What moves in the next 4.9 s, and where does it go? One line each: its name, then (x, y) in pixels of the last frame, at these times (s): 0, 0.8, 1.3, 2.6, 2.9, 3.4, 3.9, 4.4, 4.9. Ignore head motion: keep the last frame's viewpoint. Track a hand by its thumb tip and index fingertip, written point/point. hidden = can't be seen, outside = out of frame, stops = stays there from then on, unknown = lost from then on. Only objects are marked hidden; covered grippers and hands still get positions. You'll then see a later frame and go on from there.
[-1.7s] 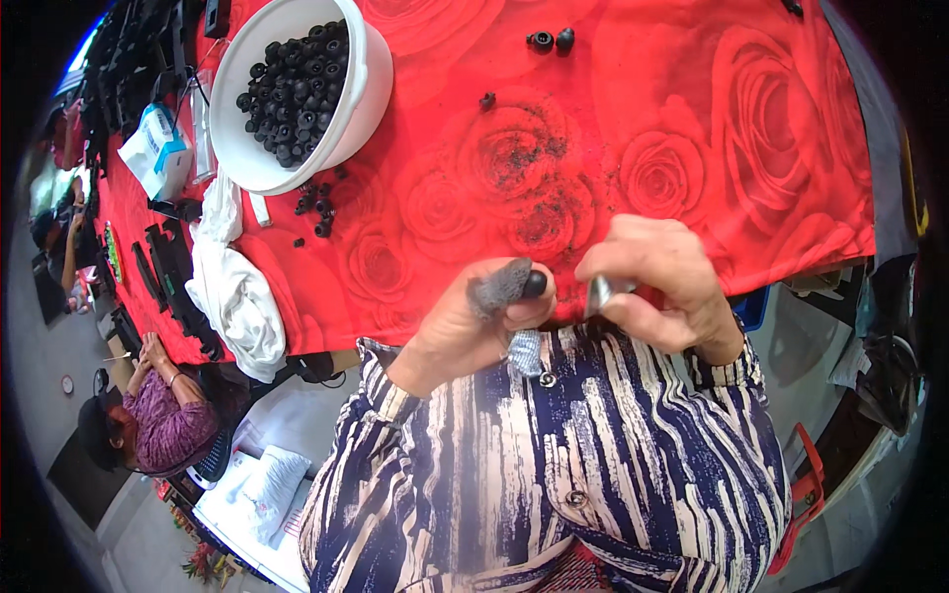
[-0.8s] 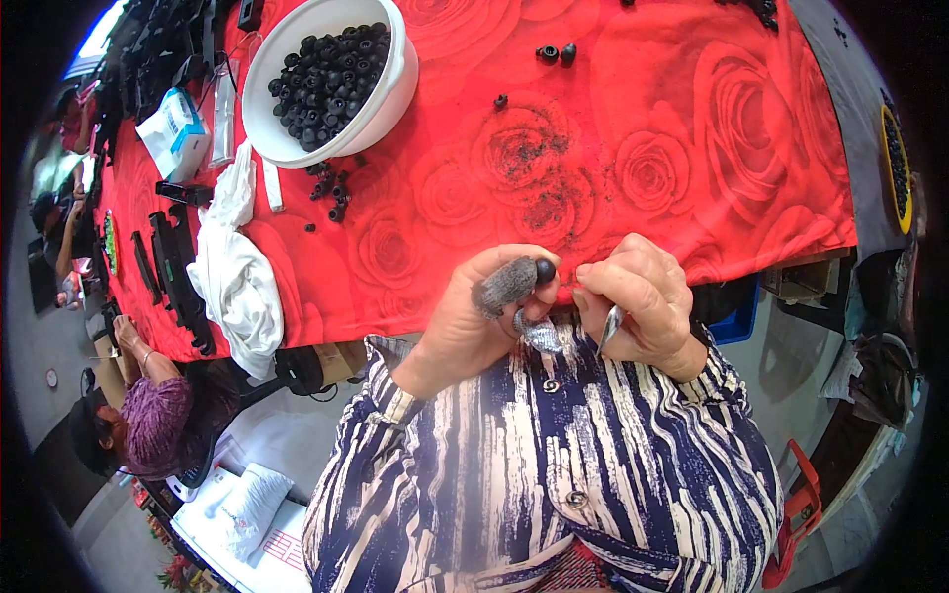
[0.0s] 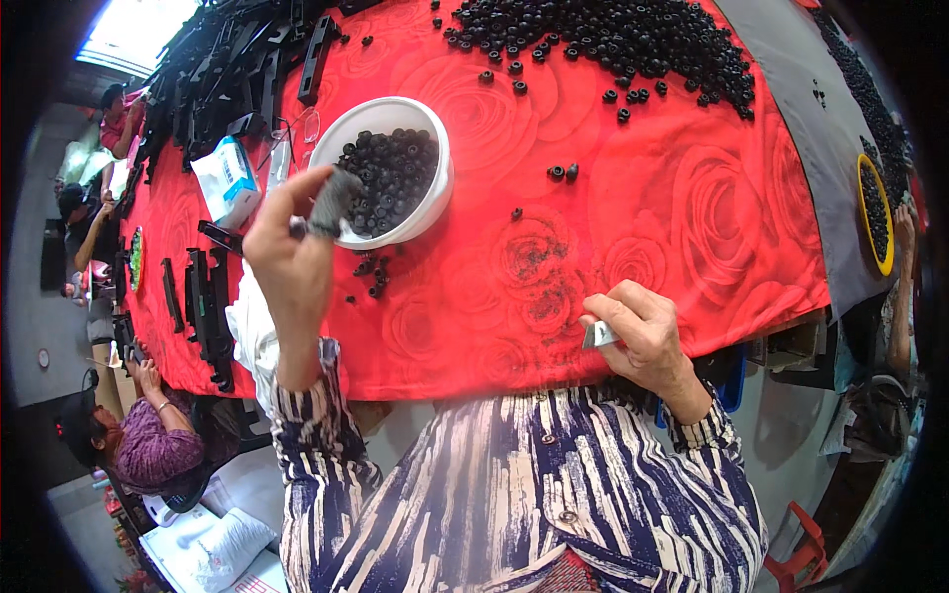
small metal trimming blade: (599, 335) (616, 320) (612, 335) (585, 388) (594, 391) (609, 387) (587, 337) (578, 338) (577, 342)
round black plastic cap: (572, 172) (579, 251) (581, 313) (557, 355) (560, 352) (564, 348) stops
left hand: (340, 191)/(329, 167) (570, 181)/(558, 168) (568, 318)/(574, 307) (540, 352)/(550, 348) (546, 358)/(559, 354) (553, 365)/(569, 350) stops
right hand: (587, 323)/(593, 306) (605, 303)/(615, 296) (591, 318)/(586, 289) (553, 373)/(550, 334) (560, 375)/(555, 338) (570, 369)/(582, 336) (593, 349)/(587, 316) (585, 352)/(586, 325) (586, 350)/(580, 324)

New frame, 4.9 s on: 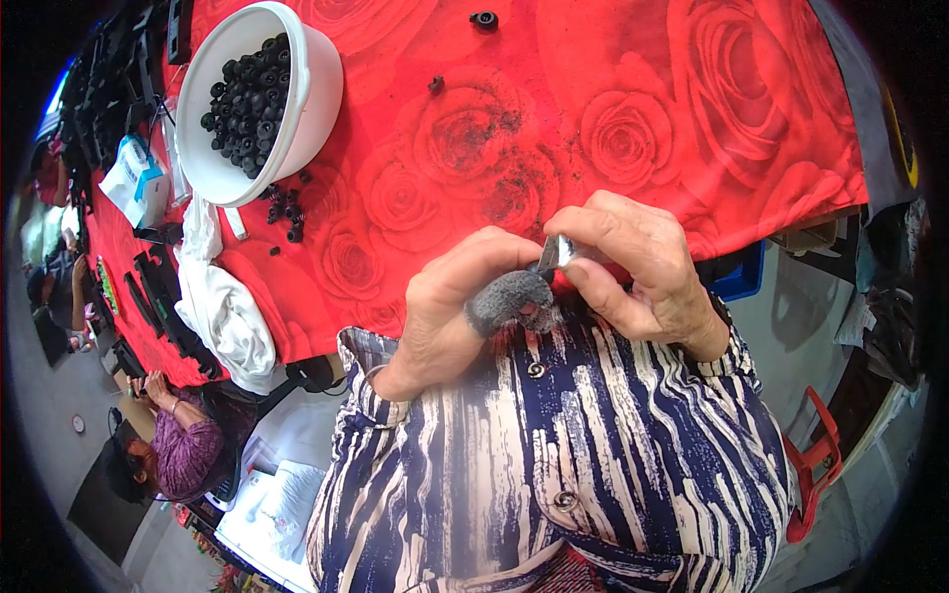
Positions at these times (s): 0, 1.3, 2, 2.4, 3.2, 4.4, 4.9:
small metal trimming blade: (558, 252) (574, 248) (583, 349) (578, 275) (550, 266) (549, 265) (559, 302)
round black plastic cap: (541, 274) (507, 246) (530, 286) (517, 287) (536, 288) (537, 287) (523, 267)
left hand: (526, 289)/(540, 257) (485, 252)/(506, 233) (509, 280)/(536, 275) (503, 295)/(523, 271) (516, 293)/(535, 271) (516, 287)/(536, 269) (510, 270)/(533, 278)
right hand: (573, 262)/(558, 226) (580, 269)/(563, 229) (536, 304)/(531, 281) (568, 305)/(560, 269) (561, 281)/(555, 254) (564, 281)/(557, 256) (513, 300)/(520, 254)

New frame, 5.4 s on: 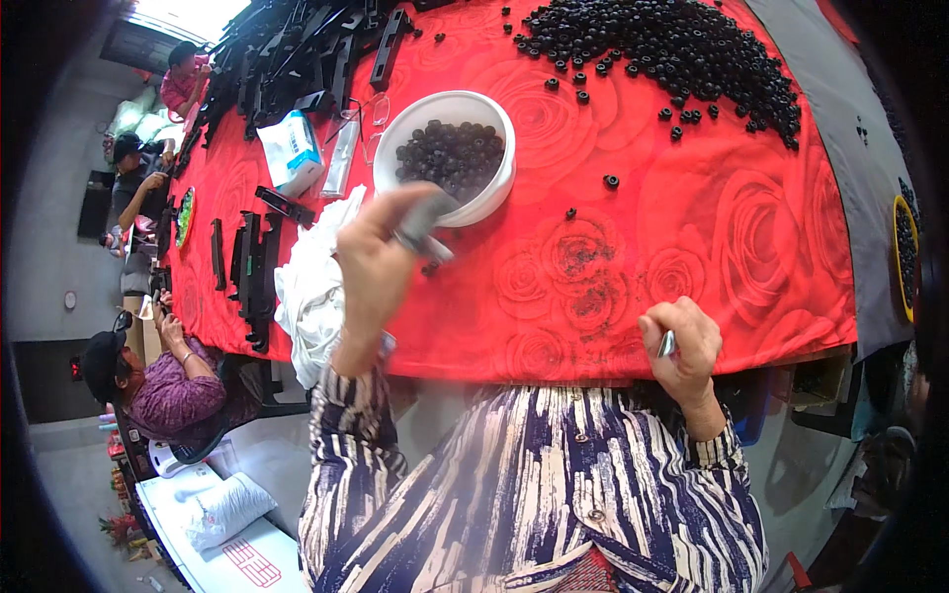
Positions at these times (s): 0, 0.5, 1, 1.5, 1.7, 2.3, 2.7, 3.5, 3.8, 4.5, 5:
small metal trimming blade: (666, 344) (660, 323) (657, 321) (630, 348) (628, 365) (641, 405) (642, 415) (614, 356) (614, 355) stops
round black plastic cap: (611, 182) (610, 229) (606, 279) (599, 330) (598, 346) (600, 369) (602, 373) (602, 363) (604, 361) (606, 364) (599, 356)
left hand: (435, 208)/(441, 193) (599, 186)/(595, 176) (608, 190)/(599, 179) (587, 316)/(599, 322) (586, 336)/(596, 339) (581, 377)/(595, 367) (584, 390)/(600, 376) (589, 383)/(603, 364) (590, 384)/(604, 365) (584, 380)/(600, 364) (584, 379)/(598, 355)
right hand: (638, 320)/(650, 319) (646, 308)/(657, 303) (644, 313)/(654, 302) (601, 343)/(604, 313) (596, 356)/(600, 328) (593, 386)/(603, 360) (595, 395)/(608, 370) (612, 370)/(615, 347) (613, 369)/(618, 348) (615, 369)/(609, 354) (612, 364)/(608, 349)

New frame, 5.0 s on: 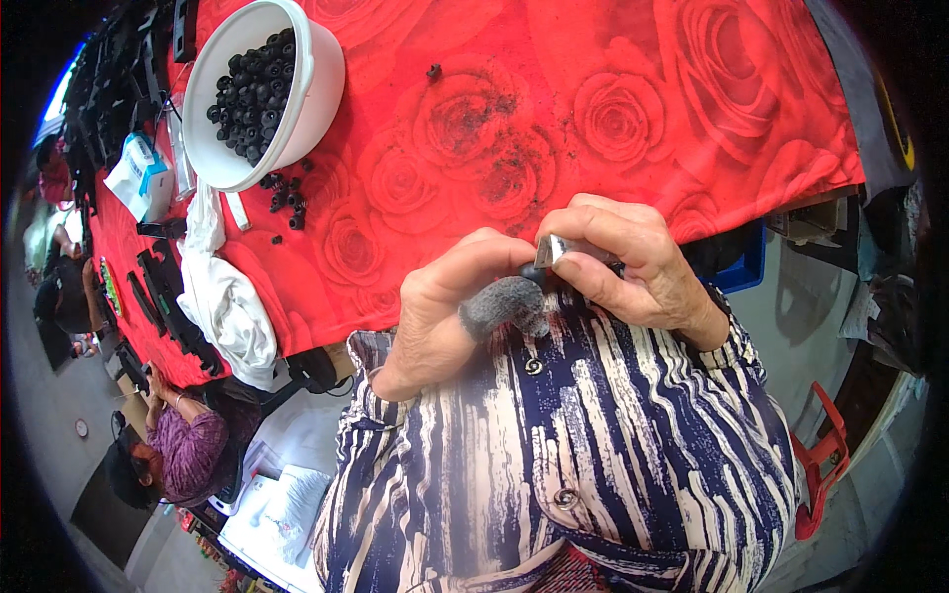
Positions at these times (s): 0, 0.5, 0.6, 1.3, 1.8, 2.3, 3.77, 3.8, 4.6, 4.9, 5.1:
small metal trimming blade: (550, 251) (551, 243) (559, 228) (579, 270) (552, 301) (577, 320) (566, 255) (566, 255) (562, 260) (576, 323) (595, 316)
round black plastic cap: (531, 273) (532, 268) (530, 265) (517, 264) (520, 262) (545, 276) (543, 277) (543, 277) (529, 246) (522, 256) (531, 257)
left hand: (526, 299)/(537, 258) (527, 298)/(536, 253) (526, 295)/(536, 251) (520, 297)/(514, 250) (521, 290)/(524, 248) (527, 289)/(554, 265) (525, 289)/(550, 264) (525, 289)/(550, 264) (505, 240)/(540, 238) (499, 255)/(537, 256) (522, 255)/(549, 240)
right hand: (560, 268)/(550, 246) (558, 261)/(551, 236) (561, 252)/(554, 223) (569, 297)/(549, 231) (557, 312)/(523, 253) (577, 316)/(546, 277) (575, 271)/(568, 235) (576, 271)/(569, 235) (545, 266)/(521, 217) (529, 279)/(515, 245) (536, 285)/(532, 251)

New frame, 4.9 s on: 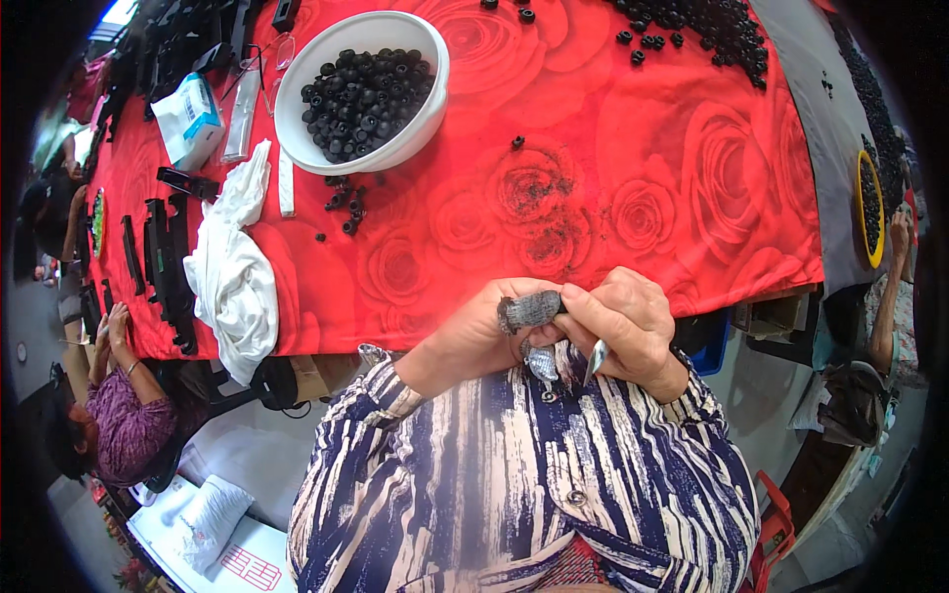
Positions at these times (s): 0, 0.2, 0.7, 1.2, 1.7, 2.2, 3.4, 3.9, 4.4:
small metal trimming blade: (596, 357) (612, 353) (584, 292) (579, 291) (590, 301) (607, 330) (660, 183) stops
left hand: (543, 296)/(567, 305) (557, 301)/(576, 295) (547, 309)/(566, 294) (546, 308)/(565, 293) (542, 296)/(564, 288) (552, 295)/(575, 289) (300, 147)/(282, 104) (331, 217)/(328, 193) (400, 226)/(407, 207)
right hand: (558, 322)/(566, 288) (565, 327)/(577, 295) (586, 303)/(585, 277) (583, 303)/(583, 279) (571, 310)/(572, 273) (568, 308)/(578, 283) (658, 197)/(669, 174) stops

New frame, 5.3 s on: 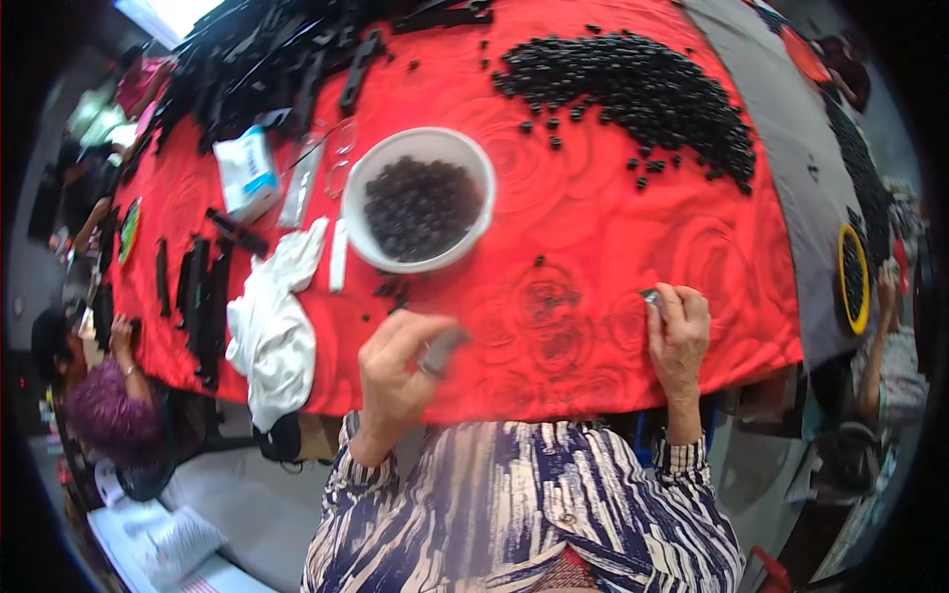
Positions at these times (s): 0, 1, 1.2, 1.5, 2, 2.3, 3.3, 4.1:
small metal trimming blade: (651, 296) (670, 118) (654, 124) (628, 173) (568, 292) (564, 333) (628, 321) (626, 308)
handful of black plastic caps: hidden (675, 130) (652, 142) (623, 176) (574, 255) (549, 289) (567, 294) (567, 294)
left hand: (452, 338)/(451, 325) (590, 389)/(600, 392) (590, 391)/(602, 396) (585, 394)/(598, 403) (535, 380)/(541, 365) (498, 331)/(499, 315) (506, 294)/(512, 271) (514, 281)/(517, 267)
right hand: (655, 306)/(661, 286) (662, 117)/(655, 99) (647, 126)/(641, 109) (627, 176)/(621, 152) (574, 276)/(562, 250) (569, 309)/(551, 284) (614, 296)/(615, 281) (615, 286)/(613, 274)

